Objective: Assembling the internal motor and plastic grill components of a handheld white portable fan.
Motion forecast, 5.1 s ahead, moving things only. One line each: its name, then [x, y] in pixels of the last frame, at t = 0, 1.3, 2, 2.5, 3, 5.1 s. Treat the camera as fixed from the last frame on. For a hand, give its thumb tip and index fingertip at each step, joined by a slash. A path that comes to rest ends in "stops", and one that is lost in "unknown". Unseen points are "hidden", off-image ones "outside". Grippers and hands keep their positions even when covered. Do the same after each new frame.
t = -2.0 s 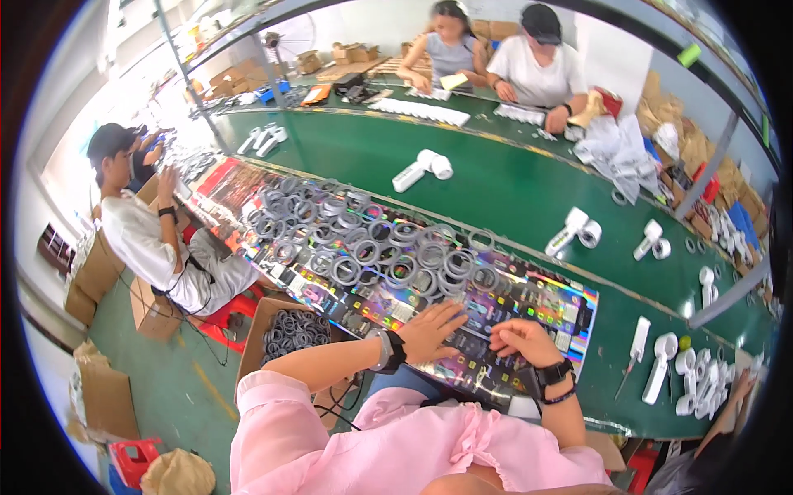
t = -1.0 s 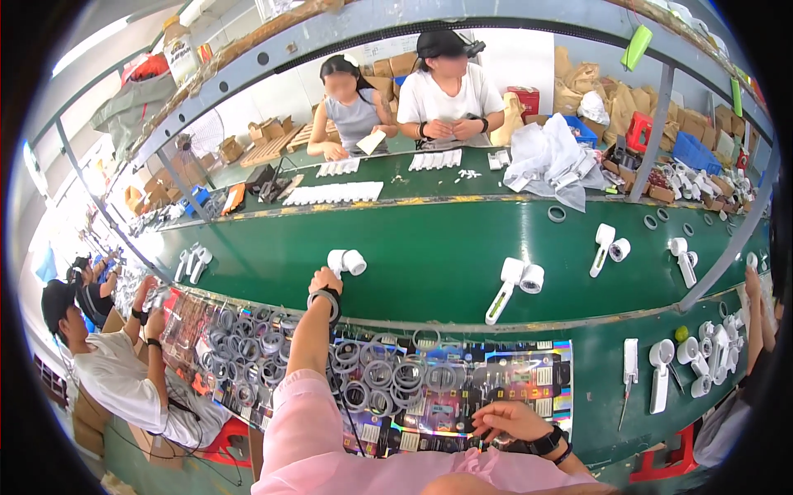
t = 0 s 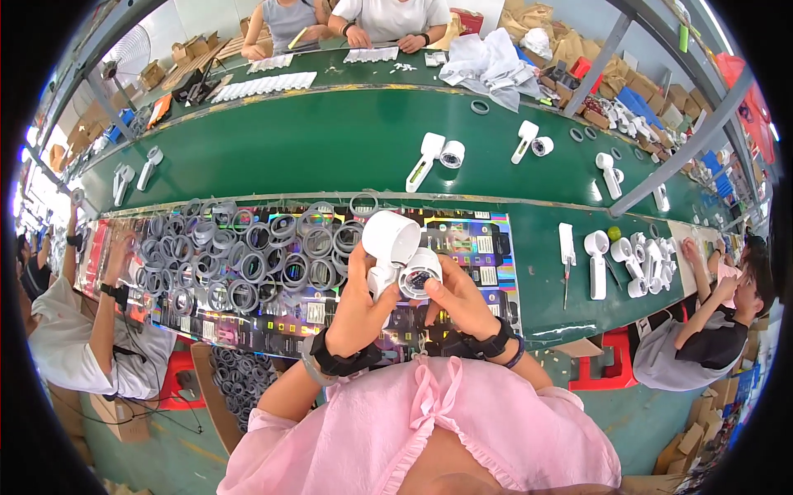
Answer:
white handheld fan: [389, 260] [444, 301] [446, 298] [446, 298] [358, 198] [296, 156]
white handheld fan: [429, 160] [429, 160] [429, 160] [429, 160] [429, 160] [450, 256]
left hand: [393, 287]/[371, 239] [442, 330]/[435, 293] [446, 319]/[447, 303] [450, 316]/[453, 308] [364, 202]/[368, 199] [441, 294]/[427, 242]
right hand: [427, 281]/[418, 262] [473, 247]/[440, 269] [449, 256]/[443, 255] [452, 258]/[440, 256] [468, 246]/[450, 241] [490, 236]/[473, 201]

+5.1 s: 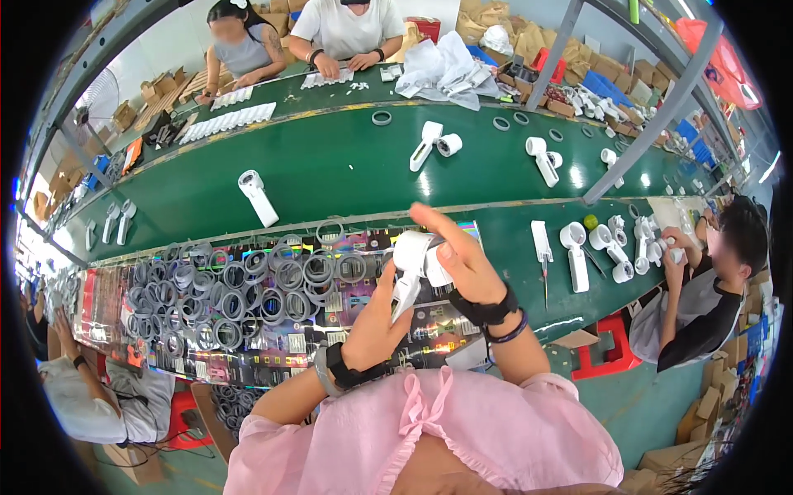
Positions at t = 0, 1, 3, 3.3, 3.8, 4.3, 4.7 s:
white handheld fan: [410, 270] [416, 312] [393, 267] [323, 177] [287, 185] [264, 184] [264, 184]
white handheld fan: [429, 145] [429, 145] [429, 145] [429, 145] [429, 145] [429, 145] [491, 141]
left hand: [406, 309]/[385, 260] [413, 347]/[404, 302] [393, 279]/[395, 263] [314, 180]/[316, 184] [284, 182]/[282, 188] [339, 154]/[323, 146] [367, 159]/[359, 154]
right hand: [439, 247]/[421, 214] [411, 254]/[412, 287] [414, 211]/[396, 240] [438, 221]/[423, 232] [435, 218]/[420, 230] stops

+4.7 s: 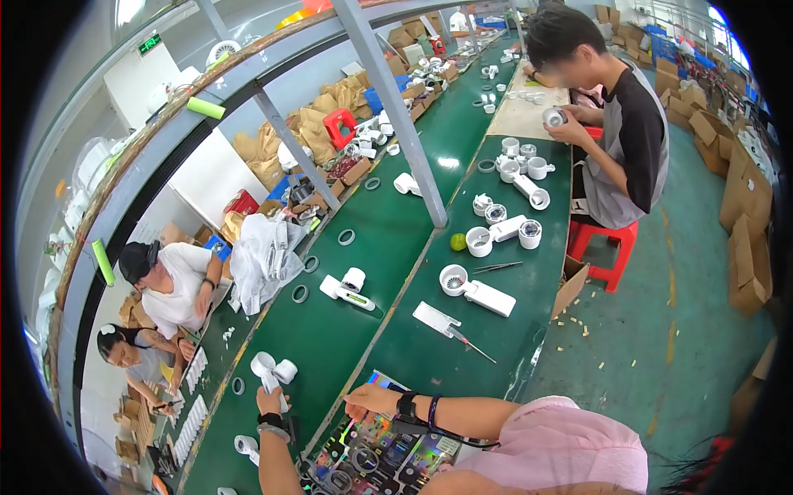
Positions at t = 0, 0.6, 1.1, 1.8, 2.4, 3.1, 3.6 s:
white handheld fan: [270, 377] outside outside outside outside outside outside
left hand: [279, 389]/[273, 389] [339, 473]/[317, 460] outside/[311, 492] outside/[342, 488] outside/[369, 472] [411, 492]/[391, 477] [409, 486]/[379, 472]
right hand: [343, 397]/[348, 413] [327, 452]/[305, 426] outside/[294, 478] [302, 474]/[334, 478] [317, 471]/[328, 478] [341, 459]/[364, 470] [334, 454]/[358, 462]

